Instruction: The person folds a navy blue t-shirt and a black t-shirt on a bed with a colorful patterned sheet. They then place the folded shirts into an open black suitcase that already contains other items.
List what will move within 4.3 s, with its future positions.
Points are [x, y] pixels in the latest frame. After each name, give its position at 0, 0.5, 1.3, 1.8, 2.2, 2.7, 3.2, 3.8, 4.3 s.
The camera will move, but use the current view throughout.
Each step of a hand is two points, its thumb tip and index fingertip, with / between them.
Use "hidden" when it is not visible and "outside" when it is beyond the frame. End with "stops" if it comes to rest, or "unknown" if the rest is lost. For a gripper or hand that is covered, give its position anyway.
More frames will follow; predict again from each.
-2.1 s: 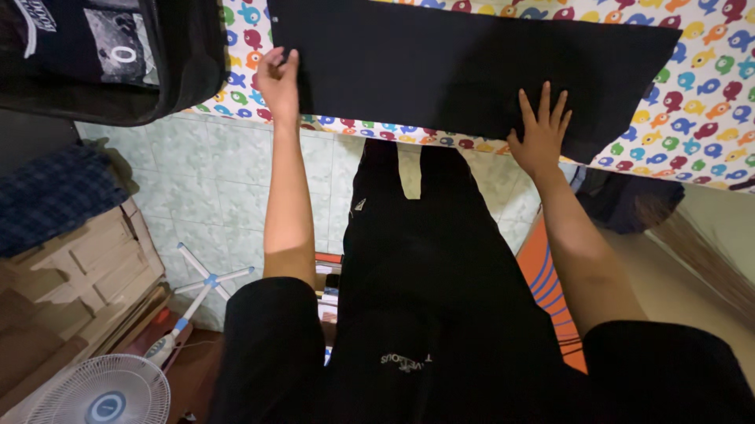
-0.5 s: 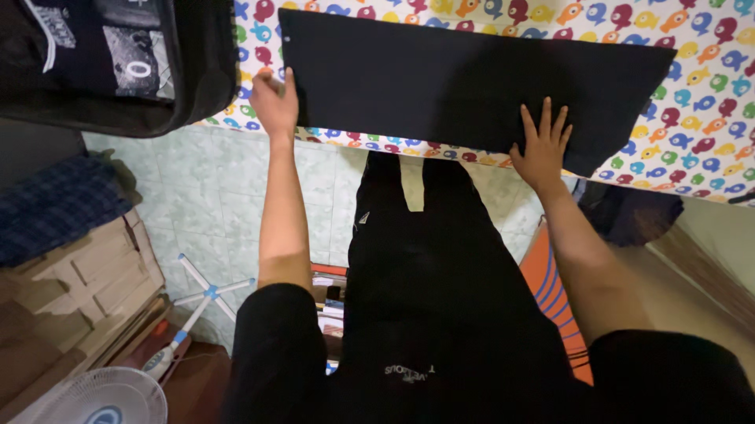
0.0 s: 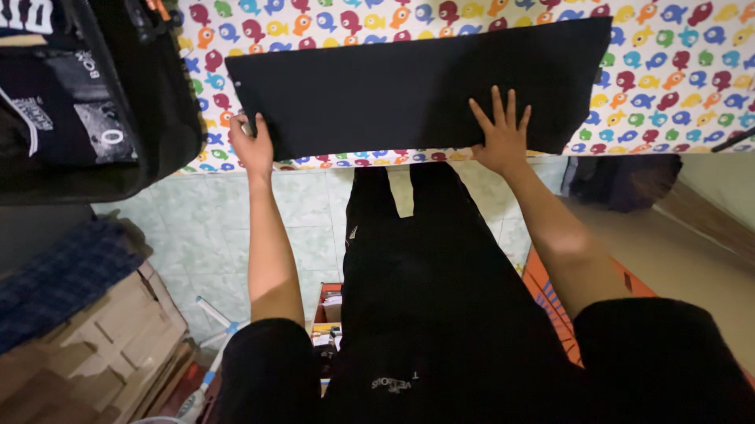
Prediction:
black t-shirt with skull print: [425, 97] [483, 93] [505, 58] [509, 61] [508, 61] [515, 67] [514, 75] outside outside
left hand: [259, 115]/[252, 122] [387, 102]/[376, 105] [441, 131]/[449, 103] [430, 129]/[444, 107] [434, 116]/[417, 94] [438, 120]/[433, 110] [412, 91]/[426, 98] outside [364, 28]/[363, 29]
right hand: [476, 150]/[472, 100] [442, 92]/[448, 66] [565, 31]/[570, 20] [564, 75]/[615, 26] [574, 76]/[587, 74] [490, 120]/[455, 125] [496, 114]/[495, 96] outside [481, 8]/outside

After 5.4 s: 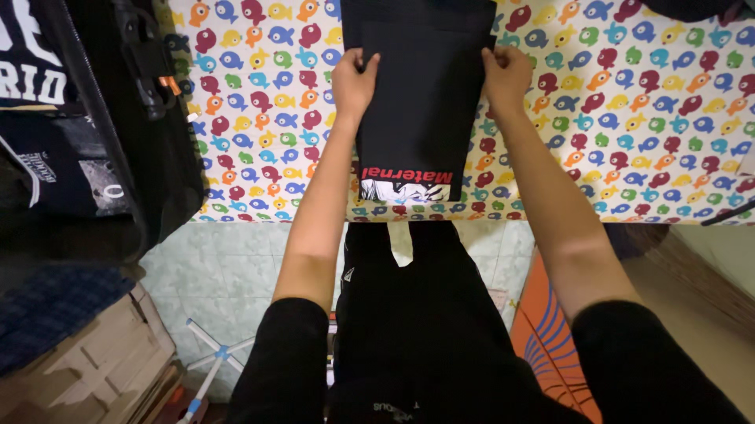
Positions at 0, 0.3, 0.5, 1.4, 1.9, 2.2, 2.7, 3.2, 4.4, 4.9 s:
black t-shirt with skull print: [418, 99] [415, 87] [411, 82] [408, 100] [408, 100] [408, 100] [415, 105] [411, 113] [405, 84] [405, 84]
left hand: [377, 54]/[362, 59] [359, 43]/[354, 39] [353, 28]/[338, 20] [404, 156]/[394, 128] [418, 158]/[403, 125] [372, 178]/[355, 162] [362, 174]/[361, 173] [366, 174]/[368, 180] [399, 162]/[366, 136] [389, 126]/[378, 95]
right hand: [485, 51]/[492, 53] [487, 30]/[494, 31] outside [417, 174]/[420, 147] [445, 67]/[462, 34] [465, 47]/[479, 21] [462, 165]/[475, 160] [462, 181]/[462, 186] [377, 83]/[367, 57] [391, 107]/[392, 74]

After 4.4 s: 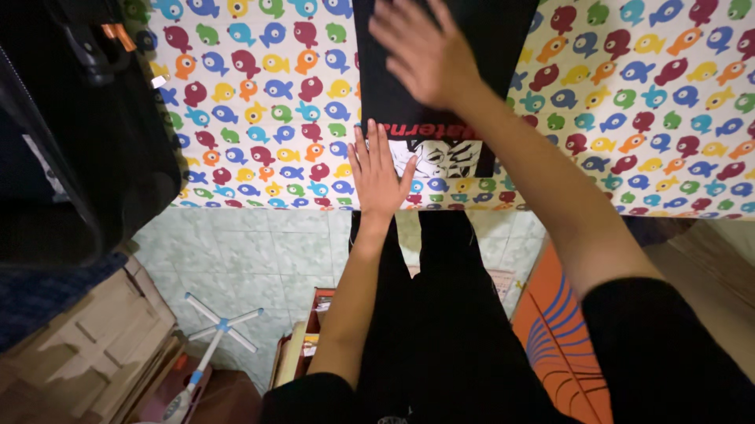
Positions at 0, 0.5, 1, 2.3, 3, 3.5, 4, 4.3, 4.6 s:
black t-shirt with skull print: [434, 73] [434, 73] [434, 73] [330, 209] [317, 123] [349, 130] [349, 136] [354, 130] [357, 122]
left hand: [414, 157]/[376, 125] [404, 116]/[394, 78] [378, 96]/[348, 71] [275, 212]/[326, 221] [279, 182]/[246, 161] [306, 222]/[301, 222] [316, 230]/[300, 219] [378, 234]/[377, 207] [403, 209]/[394, 170]
right hand: [393, 65]/[382, 30] [408, 93]/[411, 52] [464, 39]/outside [354, 205]/[347, 182] [402, 161]/[412, 119] [416, 217]/[429, 219] [420, 225]/[430, 223] [418, 223]/[429, 220] [428, 212]/[433, 213]

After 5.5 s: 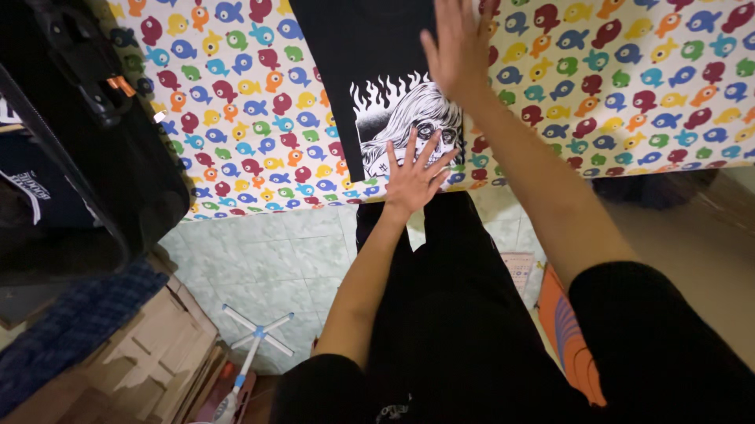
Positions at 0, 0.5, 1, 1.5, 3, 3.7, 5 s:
black t-shirt with skull print: [385, 73] [385, 73] [374, 63] [375, 281] outside outside outside
left hand: [447, 172]/[454, 147] [362, 51]/[341, 21] [323, 62]/[311, 64] [312, 264]/[308, 243] outside outside outside
right hand: [425, 35]/outside [425, 27]/outside [413, 50]/[422, 35] [419, 244]/[398, 247] outside outside outside

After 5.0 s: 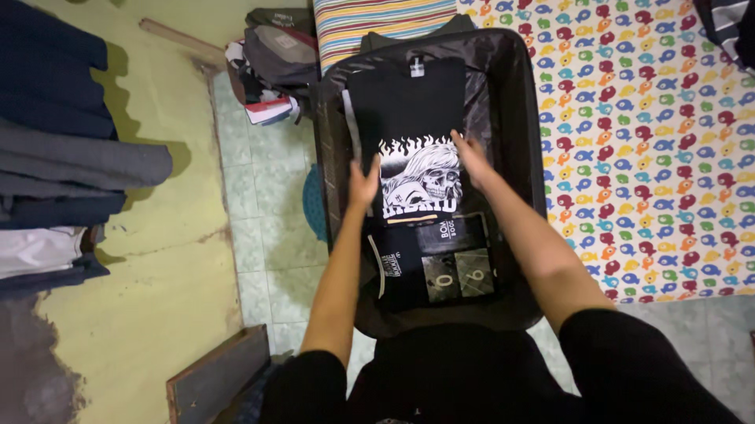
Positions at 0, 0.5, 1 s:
left hand: [377, 158]/[363, 155] [377, 191]/[374, 193] [376, 210]/[365, 201]
right hand: [453, 131]/[452, 138] [453, 173]/[456, 186] [457, 194]/[466, 201]

